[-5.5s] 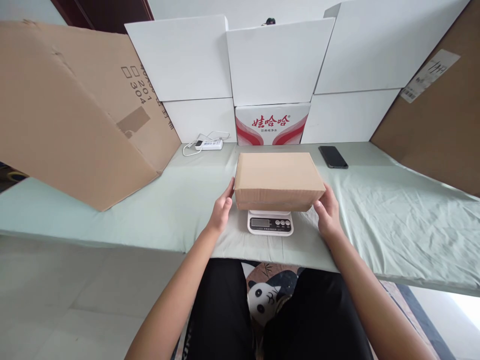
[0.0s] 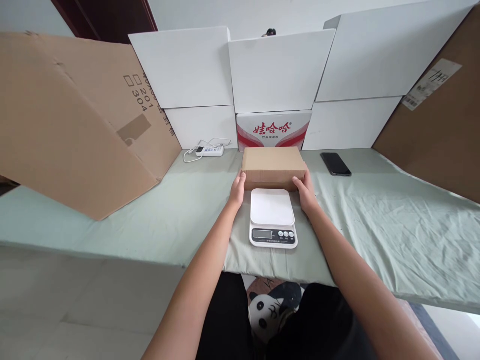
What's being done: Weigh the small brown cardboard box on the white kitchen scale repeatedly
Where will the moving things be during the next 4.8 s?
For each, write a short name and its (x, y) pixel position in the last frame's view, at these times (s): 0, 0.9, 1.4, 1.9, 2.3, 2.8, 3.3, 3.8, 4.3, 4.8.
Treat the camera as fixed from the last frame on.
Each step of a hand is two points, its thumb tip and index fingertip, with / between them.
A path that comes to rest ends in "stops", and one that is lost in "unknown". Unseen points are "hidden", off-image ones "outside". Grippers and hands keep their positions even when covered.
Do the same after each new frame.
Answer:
small brown cardboard box: (275, 168) (275, 168) (283, 173) (279, 190) stops
right hand: (292, 177)/(298, 161) (292, 177)/(298, 159) (307, 196)/(329, 167) (306, 211)/(323, 183) (307, 211)/(322, 183) (329, 207)/(338, 183) (328, 206)/(328, 184) (327, 204)/(323, 185) (329, 202)/(324, 186) (321, 208)/(313, 190)

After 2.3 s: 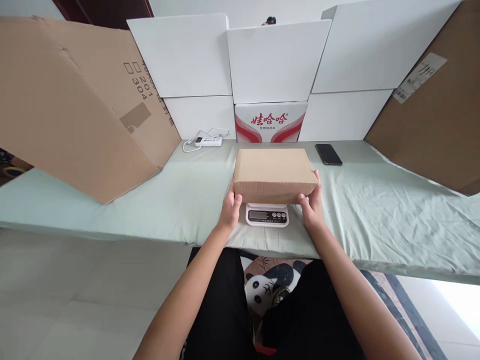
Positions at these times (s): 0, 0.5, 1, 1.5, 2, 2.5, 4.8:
small brown cardboard box: (274, 176) (275, 176) (275, 176) (274, 176) (275, 176) (275, 176) (269, 156)
left hand: (240, 192)/(242, 175) (226, 189)/(224, 172) (231, 189)/(232, 172) (232, 188)/(234, 171) (232, 187)/(238, 174) (232, 188)/(240, 175) (217, 157)/(219, 154)
right hand: (297, 194)/(312, 169) (317, 190)/(327, 169) (316, 188)/(318, 170) (315, 186)/(313, 171) (318, 186)/(315, 173) (310, 190)/(304, 175) (311, 156)/(317, 151)

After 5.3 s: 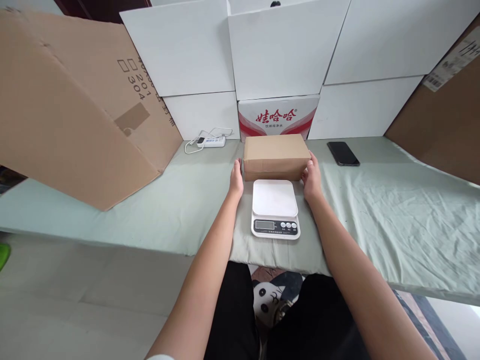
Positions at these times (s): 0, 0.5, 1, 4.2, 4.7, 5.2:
small brown cardboard box: (276, 157) (278, 154) (283, 176) (277, 156) (283, 172) (283, 180)

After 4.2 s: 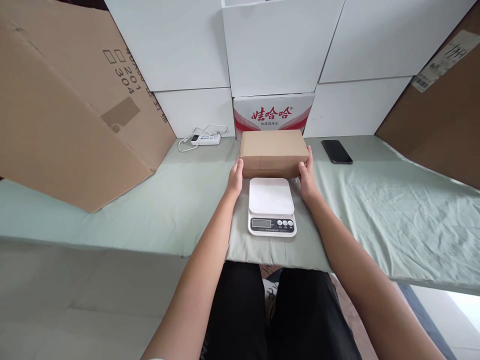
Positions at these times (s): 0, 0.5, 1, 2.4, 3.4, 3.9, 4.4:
small brown cardboard box: (273, 154) (280, 170) (279, 178) (268, 154) (280, 176) (273, 150) (273, 154)
right hand: (299, 163)/(306, 145) (314, 192)/(327, 160) (321, 204)/(335, 174) (292, 159)/(298, 144) unknown

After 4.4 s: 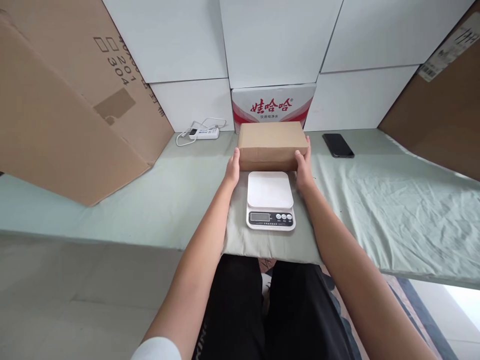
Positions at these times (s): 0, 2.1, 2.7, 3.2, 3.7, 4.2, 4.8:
small brown cardboard box: (272, 147) (275, 167) (274, 171) (281, 137) (269, 148) (270, 149) (278, 160)
left hand: (236, 143)/(247, 144) (218, 185)/(240, 170) (218, 190)/(239, 174) (228, 146)/(247, 137) (229, 144)/(241, 142) (234, 147)/(246, 148) (222, 184)/(238, 165)

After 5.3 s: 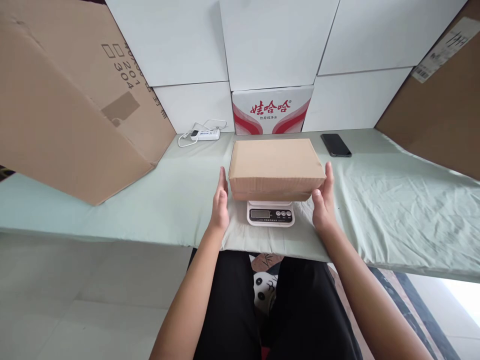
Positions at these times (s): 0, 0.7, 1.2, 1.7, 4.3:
small brown cardboard box: (276, 170) (272, 146) stops
left hand: (221, 188)/(228, 167) (241, 146)/(249, 143) unknown
right hand: (313, 191)/(324, 161) (301, 149)/(305, 132) (298, 154)/(307, 139) (298, 152)/(296, 139) (294, 152)/(300, 137)

